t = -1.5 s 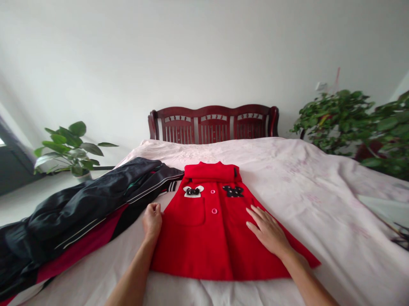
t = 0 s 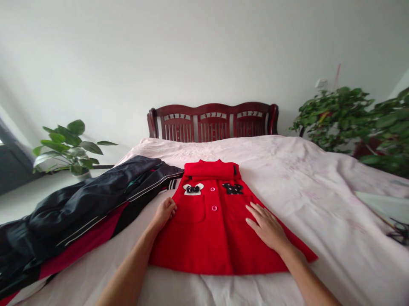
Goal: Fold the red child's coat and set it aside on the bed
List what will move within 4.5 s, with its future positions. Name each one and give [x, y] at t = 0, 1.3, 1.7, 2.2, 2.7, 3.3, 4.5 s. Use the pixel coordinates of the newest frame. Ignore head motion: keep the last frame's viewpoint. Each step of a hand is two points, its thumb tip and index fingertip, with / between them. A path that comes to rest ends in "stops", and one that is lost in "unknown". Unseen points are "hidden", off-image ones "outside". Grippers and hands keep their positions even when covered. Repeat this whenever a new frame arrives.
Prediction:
left hand: [178, 203]/[174, 207] [119, 250]/[116, 227] [195, 211]/[189, 200] [200, 228]/[202, 212] [163, 221]/[159, 210] [147, 222]/[148, 217] [147, 222]/[149, 217]
right hand: [249, 218]/[246, 206] [249, 219]/[247, 206] [250, 218]/[247, 206] [249, 218]/[247, 206] [250, 218]/[247, 206] [259, 217]/[260, 206] [259, 218]/[257, 206]

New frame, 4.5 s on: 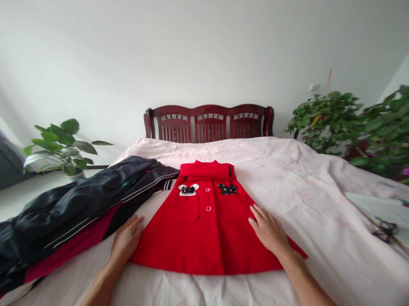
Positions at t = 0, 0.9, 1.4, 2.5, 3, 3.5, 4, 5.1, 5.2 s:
left hand: [140, 223]/[142, 218] [140, 223]/[142, 218] [140, 223]/[142, 218] [141, 223]/[142, 218] [142, 223]/[145, 218] [157, 206]/[159, 205] [158, 207]/[159, 211] stops

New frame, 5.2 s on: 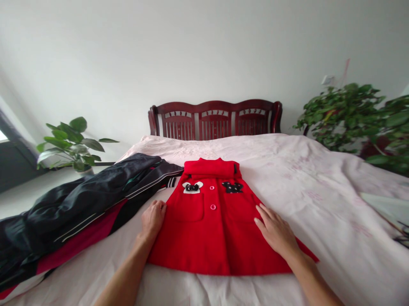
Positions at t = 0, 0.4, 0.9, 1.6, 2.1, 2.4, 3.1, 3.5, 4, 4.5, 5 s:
left hand: [165, 205]/[165, 209] [160, 202]/[162, 205] [167, 203]/[168, 206] [166, 206]/[166, 209] [135, 206]/[138, 208] [139, 217]/[142, 217] [149, 219]/[151, 223] [154, 210]/[157, 211] [159, 210]/[160, 213] [153, 209]/[155, 210] [158, 211]/[159, 215]

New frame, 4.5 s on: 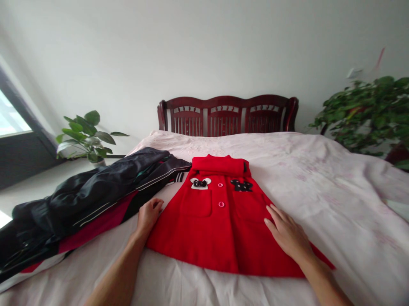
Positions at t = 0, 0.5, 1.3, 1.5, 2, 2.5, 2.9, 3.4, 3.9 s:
left hand: [162, 202]/[164, 203] [167, 205]/[167, 208] [166, 204]/[166, 207] [160, 201]/[162, 203] [167, 204]/[167, 208] [156, 201]/[158, 199] [159, 201]/[159, 205] [164, 211]/[165, 212] [162, 211]/[172, 210]
right hand: [268, 218]/[267, 206] [268, 219]/[266, 206] [268, 218]/[266, 207] [268, 219]/[267, 206] [268, 218]/[266, 206] [269, 218]/[267, 206] [269, 218]/[268, 206] [277, 222]/[285, 213] [305, 217]/[289, 214]

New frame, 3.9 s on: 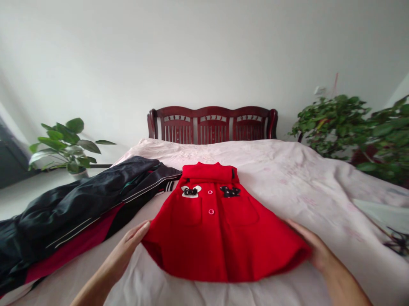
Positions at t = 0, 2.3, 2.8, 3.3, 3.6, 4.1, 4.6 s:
red child's coat: [214, 224] [211, 198] [212, 199] [213, 163] [214, 208] [213, 204] [213, 204]
left hand: [150, 223]/[161, 221] [191, 180]/[186, 182] [192, 180]/[190, 183] [185, 175]/[182, 165] [172, 214]/[180, 215] [205, 198]/[206, 186] [204, 203]/[205, 189]
right hand: [286, 219]/[273, 217] [231, 182]/[235, 181] [231, 182]/[232, 181] [248, 172]/[251, 158] [264, 218]/[250, 209] [223, 189]/[221, 177] [224, 198]/[221, 188]

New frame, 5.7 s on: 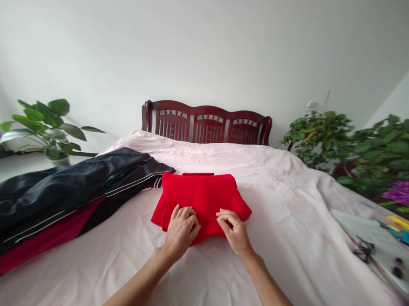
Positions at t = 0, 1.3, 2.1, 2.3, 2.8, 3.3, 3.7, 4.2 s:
left hand: [199, 224]/[198, 228] [208, 231]/[213, 222] stops
right hand: [220, 219]/[219, 222] [224, 224]/[222, 227] [228, 224]/[225, 227] [238, 223]/[234, 231] [223, 227]/[221, 230] [232, 223]/[226, 222] [223, 227]/[221, 230] [229, 222]/[226, 225]

